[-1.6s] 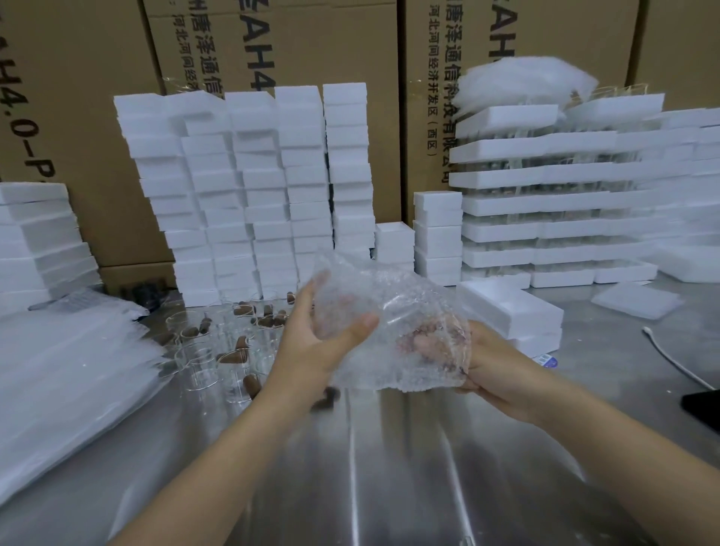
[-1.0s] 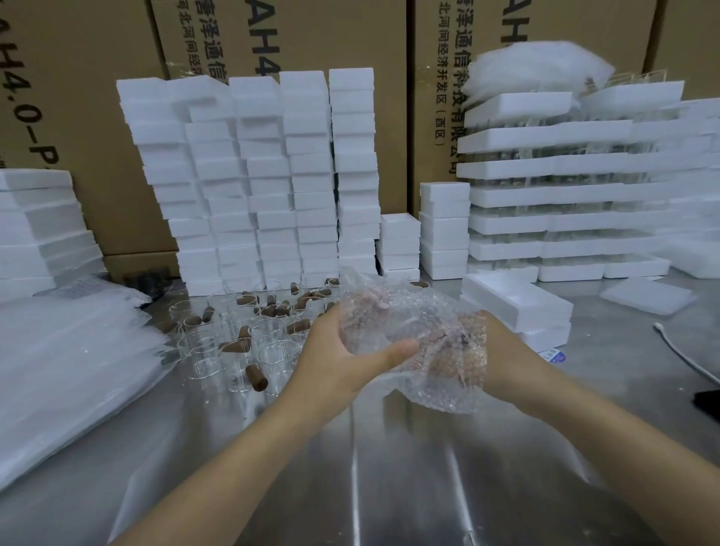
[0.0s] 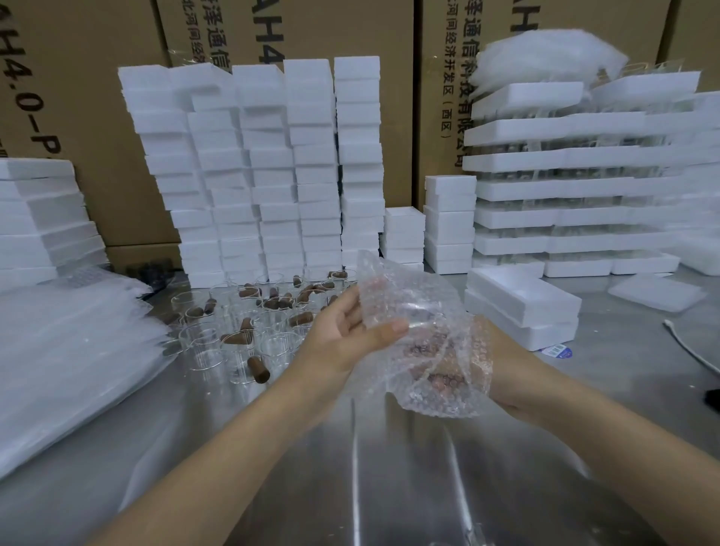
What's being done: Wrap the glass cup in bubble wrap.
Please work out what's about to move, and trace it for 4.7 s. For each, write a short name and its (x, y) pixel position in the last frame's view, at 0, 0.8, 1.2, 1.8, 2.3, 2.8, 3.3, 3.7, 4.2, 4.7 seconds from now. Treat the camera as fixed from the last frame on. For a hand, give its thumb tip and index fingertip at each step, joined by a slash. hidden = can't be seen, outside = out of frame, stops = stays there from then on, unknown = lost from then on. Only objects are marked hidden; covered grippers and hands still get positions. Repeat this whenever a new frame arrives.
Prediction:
glass cup with wooden handle: (414, 332) (416, 334) (392, 329) (386, 328) (379, 320) (371, 316) (358, 309) (372, 320) (388, 328) (397, 338)
bubble wrap bag: (419, 338) (424, 342) (395, 324) (392, 326) (394, 317) (391, 314) (378, 307) (398, 311) (402, 319) (410, 336)
left hand: (404, 331)/(392, 291) (422, 345)/(404, 306) (382, 306)/(374, 291) (374, 306)/(370, 292) (371, 300)/(372, 292) (362, 290)/(367, 279) (343, 277)/(357, 277) (367, 295)/(366, 292) (392, 316)/(388, 303) (406, 324)/(406, 320)
right hand: (409, 357)/(395, 333) (405, 368)/(401, 340) (413, 341)/(405, 308) (454, 312)/(451, 294) (441, 323)/(429, 332) (453, 303)/(459, 307) (412, 360)/(423, 374) (483, 280)/(483, 292) (427, 327)/(436, 262) (427, 330)/(443, 313)

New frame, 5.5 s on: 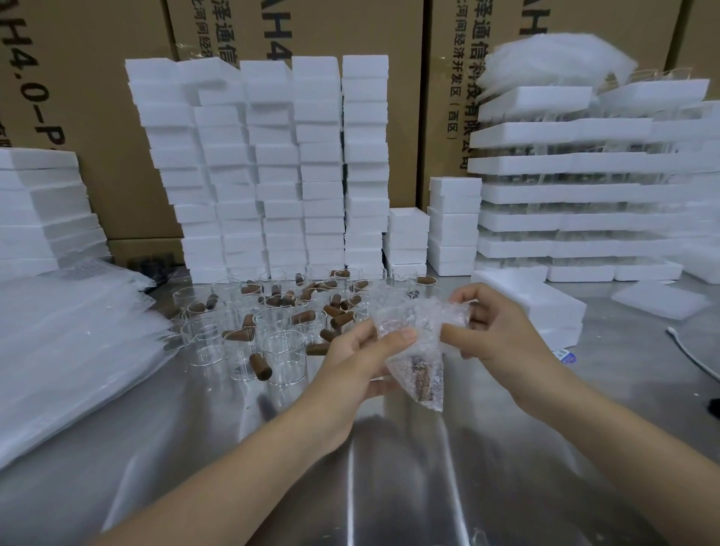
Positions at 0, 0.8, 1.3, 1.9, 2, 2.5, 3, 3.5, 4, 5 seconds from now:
glass cup with wooden handle: (407, 343) (399, 340) (398, 338) (396, 329) (397, 332) (393, 346) (395, 344) (308, 260) (389, 330) (394, 358)
bubble wrap bag: (413, 340) (401, 340) (400, 338) (396, 328) (397, 332) (393, 346) (396, 345) (309, 258) (391, 329) (394, 356)
white foam box base: (546, 299) (546, 299) (546, 299) (546, 299) (546, 299) (546, 299) (546, 299) (403, 327) (408, 387) (416, 390)
left hand: (412, 333)/(412, 323) (408, 323)/(407, 317) (408, 319)/(406, 313) (407, 328)/(386, 300) (411, 339)/(391, 304) (412, 371)/(404, 311) (406, 356)/(394, 316) (314, 249)/(305, 246) (412, 351)/(387, 303) (389, 374)/(392, 332)
right hand: (432, 330)/(448, 307) (432, 360)/(396, 340) (414, 362)/(398, 348) (427, 329)/(421, 314) (431, 328)/(424, 303) (420, 354)/(396, 338) (519, 319)/(530, 294) (468, 343)/(456, 343) (459, 403)/(449, 397) (455, 396)/(448, 393)

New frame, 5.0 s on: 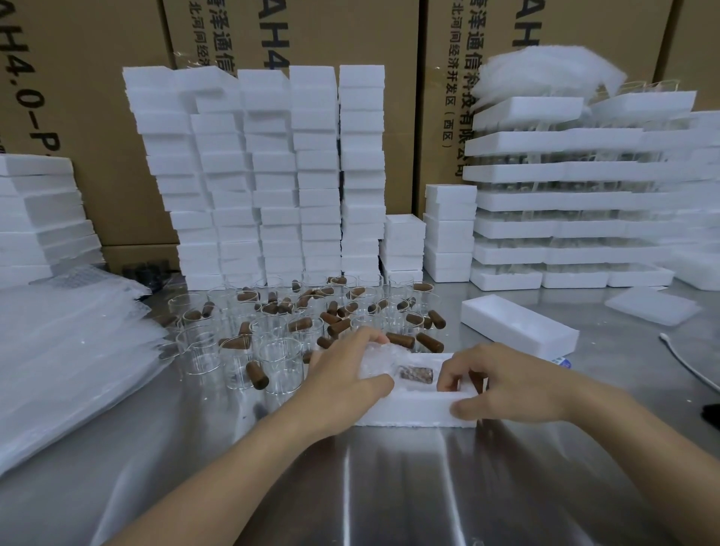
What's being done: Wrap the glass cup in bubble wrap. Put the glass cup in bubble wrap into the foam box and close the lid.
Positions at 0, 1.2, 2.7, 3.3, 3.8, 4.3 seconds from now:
white foam box base: (414, 400) (406, 406) (406, 406) (406, 406) (411, 409) (424, 414)
white foam box lid: (520, 326) (443, 239) (414, 365) (405, 369) (410, 358) (424, 349)
left hand: (387, 383)/(389, 340) (345, 287)/(347, 273) (362, 375)/(368, 313) (355, 384)/(364, 324) (368, 399)/(369, 322) (389, 417)/(390, 320)
right hand: (452, 405)/(445, 401) (494, 284)/(484, 279) (459, 317)/(454, 336) (452, 330)/(448, 346) (451, 331)/(453, 356) (465, 340)/(451, 333)

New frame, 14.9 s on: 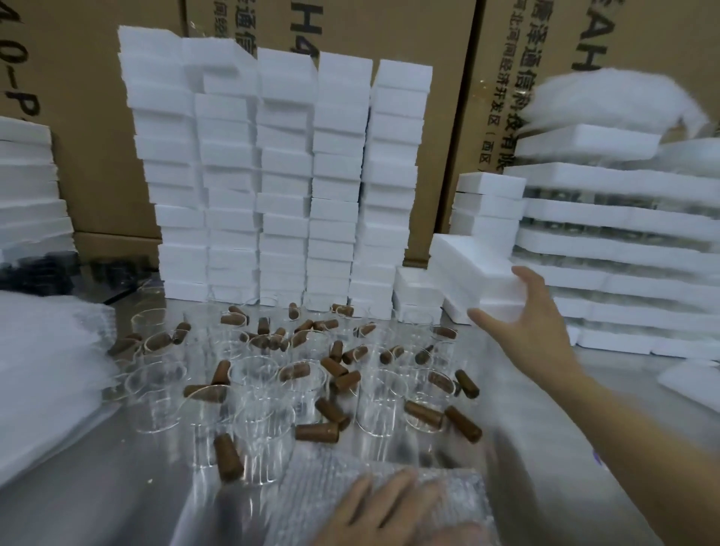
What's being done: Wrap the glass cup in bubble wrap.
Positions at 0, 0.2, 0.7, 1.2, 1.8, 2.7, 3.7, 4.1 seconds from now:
two-piece white foam box: (520, 312) (547, 325) (537, 384) (557, 378) stops
glass cup with wooden handle: (426, 410) (426, 410) (426, 410) (426, 410) (470, 377) (435, 365) (468, 341) (459, 380)

